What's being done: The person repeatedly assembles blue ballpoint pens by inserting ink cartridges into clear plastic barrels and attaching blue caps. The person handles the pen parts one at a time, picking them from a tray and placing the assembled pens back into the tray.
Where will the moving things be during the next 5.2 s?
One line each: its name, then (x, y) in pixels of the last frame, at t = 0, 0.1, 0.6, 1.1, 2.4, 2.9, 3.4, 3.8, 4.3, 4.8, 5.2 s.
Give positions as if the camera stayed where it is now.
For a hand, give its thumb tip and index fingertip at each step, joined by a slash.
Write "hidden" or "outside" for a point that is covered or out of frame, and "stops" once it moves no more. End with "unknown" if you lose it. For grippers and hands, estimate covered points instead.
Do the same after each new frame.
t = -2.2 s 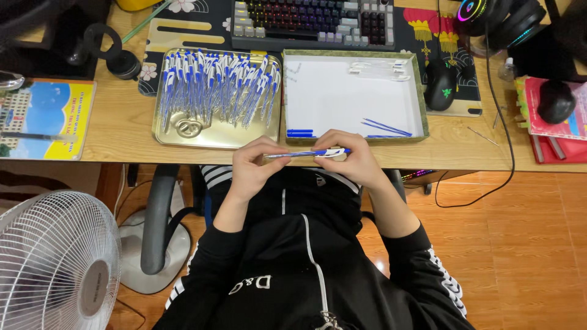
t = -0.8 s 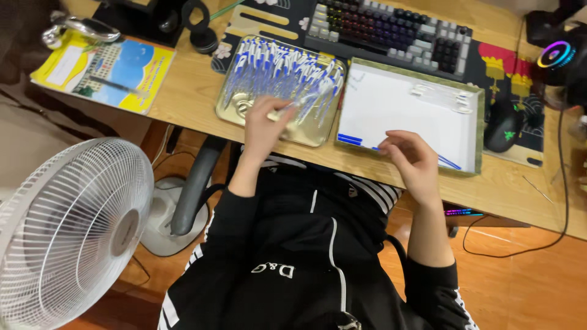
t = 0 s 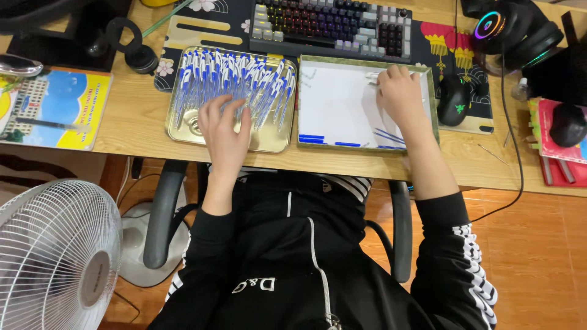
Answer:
clear pen barrel with white clip: (387, 82) (387, 82) (293, 139) (276, 139) (286, 146) (285, 147) (286, 147) (287, 146) (288, 143) (292, 144) (292, 148)
blue ink cartridge: (390, 138) (390, 138) (390, 138) (390, 138) (390, 138) (390, 138) (390, 138) (390, 138) (390, 138) (404, 134) (361, 126)
small metal spring: hidden hidden hidden (309, 85) (306, 113) (299, 126) (302, 129) (304, 128) hidden hidden hidden
left hand: (247, 110)/(244, 104) (248, 111)/(248, 103) (278, 123)/(290, 110) (279, 136)/(274, 115) (296, 150)/(290, 127) (297, 151)/(294, 132) (296, 151)/(294, 132) (296, 151)/(294, 133) (297, 148)/(295, 130) (300, 149)/(297, 131) (302, 153)/(300, 136)
right hand: (384, 92)/(383, 84) (387, 85)/(390, 85) (305, 165)/(294, 161) (308, 89)/(311, 82) (311, 108)/(308, 87) (301, 123)/(300, 103) (306, 130)/(305, 110) (307, 129)/(305, 108) (399, 123)/(400, 124) (402, 138)/(403, 135) (371, 126)/(362, 120)

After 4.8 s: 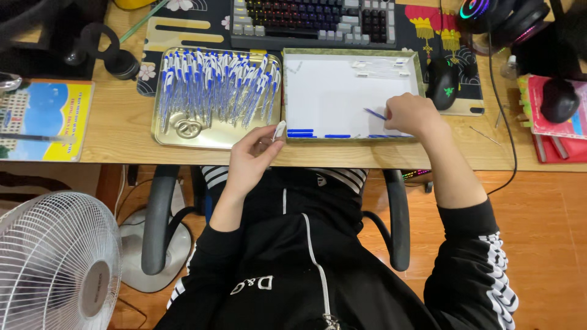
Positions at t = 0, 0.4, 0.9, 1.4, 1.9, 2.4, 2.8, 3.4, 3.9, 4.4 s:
clear pen barrel with white clip: (274, 138) (274, 143) (274, 147) (276, 147) (263, 141) (263, 140) (264, 140) (270, 143) (271, 146) (280, 150)
blue ink cartridge: (387, 120) (335, 114) (308, 133) (296, 137) (260, 139) (260, 138) (261, 138) hidden hidden hidden
blue pen cap: (301, 130) (301, 130) (301, 130) (301, 130) (300, 131) (306, 114) (304, 119) (298, 126) (301, 129) (300, 141)
left hand: (283, 143)/(279, 126) (286, 147)/(282, 130) (286, 150)/(286, 133) (283, 150)/(286, 136) (271, 141)/(273, 127) (271, 140)/(272, 126) (272, 142)/(273, 128) (276, 145)/(279, 131) (278, 146)/(282, 134) (284, 152)/(287, 140)
right hand: (389, 125)/(390, 122) (352, 115)/(342, 109) (332, 128)/(327, 127) (325, 128)/(319, 128) (308, 132)/(308, 128) (315, 121)/(310, 113) (311, 120)/(302, 117) (305, 124)/(298, 123) (303, 128)/(298, 129) (299, 143)/(291, 138)

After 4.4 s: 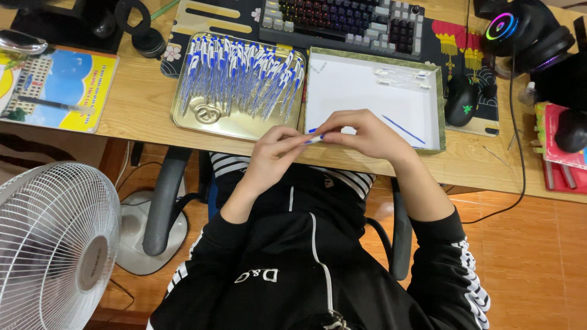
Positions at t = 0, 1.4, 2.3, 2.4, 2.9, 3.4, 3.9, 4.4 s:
clear pen barrel with white clip: (302, 144) (308, 142) (304, 142) (307, 143) (310, 145) (254, 89) hidden hidden
left hand: (305, 146)/(310, 135) (309, 147)/(310, 140) (307, 143)/(313, 138) (309, 145)/(314, 139) (313, 146)/(317, 141) (269, 91)/(260, 88) (305, 117)/(307, 111) (306, 133)/(311, 126)
right hand: (322, 139)/(315, 133) (328, 153)/(322, 124) (369, 139)/(361, 117) (370, 139)/(361, 120) (359, 146)/(346, 126) (376, 132)/(365, 121) (401, 99)/(399, 96) (390, 88)/(385, 70)

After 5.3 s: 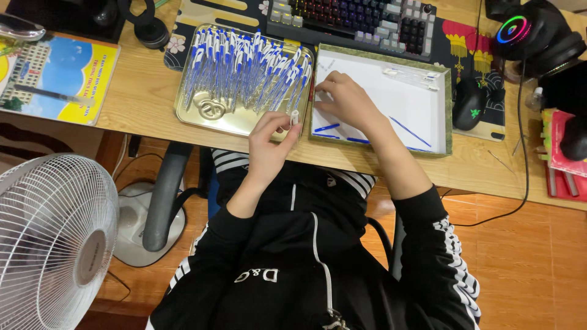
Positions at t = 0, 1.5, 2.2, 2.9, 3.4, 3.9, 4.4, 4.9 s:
clear pen barrel with white clip: (293, 126) (302, 135) (311, 137) (312, 142) (307, 142) (307, 145) (308, 145) (301, 141)
blue ink cartridge: (410, 131) (410, 131) (409, 114) (369, 134) (354, 130) (343, 131) (328, 133) (305, 138)
small metal spring: (316, 90) (317, 124) hidden hidden hidden hidden hidden hidden
left hand: (302, 126)/(297, 121) (311, 136)/(309, 129) (320, 141)/(317, 133) (321, 145)/(323, 134) (317, 144)/(319, 134) (318, 146)/(318, 136) (319, 147)/(318, 137) (312, 143)/(309, 134)
right hand: (318, 104)/(318, 89) (319, 127)/(320, 121) (409, 123)/(415, 120) (382, 133)/(377, 131) (361, 127)/(352, 100) (349, 121)/(334, 102) (340, 134)/(329, 106) (334, 128)/(334, 123)

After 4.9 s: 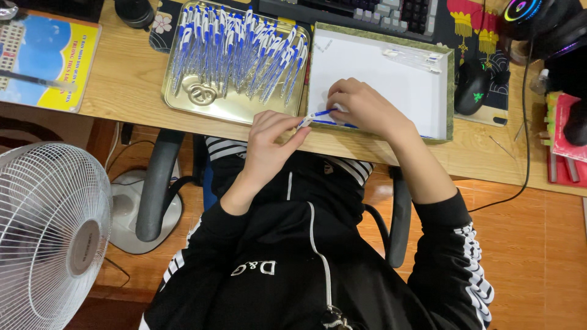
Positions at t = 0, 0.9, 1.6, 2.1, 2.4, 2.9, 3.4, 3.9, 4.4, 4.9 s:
clear pen barrel with white clip: (296, 128) (299, 130) (304, 133) (310, 134) (314, 141) (321, 144) (325, 146) (329, 159) (326, 141) (322, 138)
blue pen cap: (326, 112) (342, 113) (338, 121) (333, 126) (337, 138) (341, 143) (348, 143) (370, 146) (366, 150) (363, 144)
left hand: (308, 131)/(305, 121) (310, 132)/(309, 122) (311, 131)/(314, 123) (314, 135)/(316, 126) (320, 142)/(323, 133) (321, 141)/(323, 136) (322, 148)/(328, 140) (308, 151)/(311, 135) (292, 133)/(298, 125) (291, 132)/(297, 126)
right hand: (331, 114)/(331, 109) (355, 110)/(350, 106) (351, 117)/(346, 115) (342, 124)/(338, 123) (338, 140)/(334, 135) (326, 152)/(325, 136) (338, 152)/(332, 144) (371, 141)/(362, 142) (364, 157)/(356, 143) (343, 149)/(347, 134)

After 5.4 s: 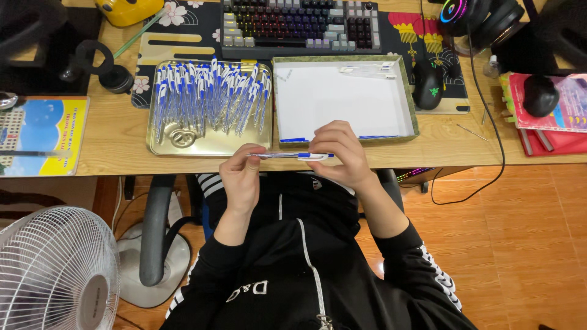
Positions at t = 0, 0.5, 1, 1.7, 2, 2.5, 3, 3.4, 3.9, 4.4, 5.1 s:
clear pen barrel with white clip: (291, 156) (288, 152) (289, 155) (272, 145) (279, 147) (225, 107) hidden hidden hidden hidden hidden
clear pen barrel with white clip: hidden (361, 74) (361, 74) (361, 74) (361, 74) (361, 74) (366, 79) (285, 141) (254, 126) (257, 128) (259, 133)
small metal spring: hidden hidden hidden hidden hidden hidden hidden (278, 72) (285, 75) (303, 74) (282, 107)
left hand: (255, 154)/(264, 149) (256, 152)/(267, 147) (256, 154)/(267, 148) (248, 143)/(258, 145) (265, 147)/(265, 141) (228, 120)/(221, 115) (227, 125)/(230, 120) (276, 148)/(273, 141) (246, 138)/(247, 131) (250, 139)/(249, 130) (251, 141)/(248, 137)
right hand: (304, 159)/(308, 150) (299, 167)/(303, 139) (303, 161)/(306, 148) (295, 149)/(293, 140) (302, 148)/(301, 141) (378, 93)/(379, 83) (372, 87)/(370, 81) (289, 145)/(278, 141) (294, 79)/(293, 78) (318, 79)/(320, 79) (290, 108)/(288, 101)

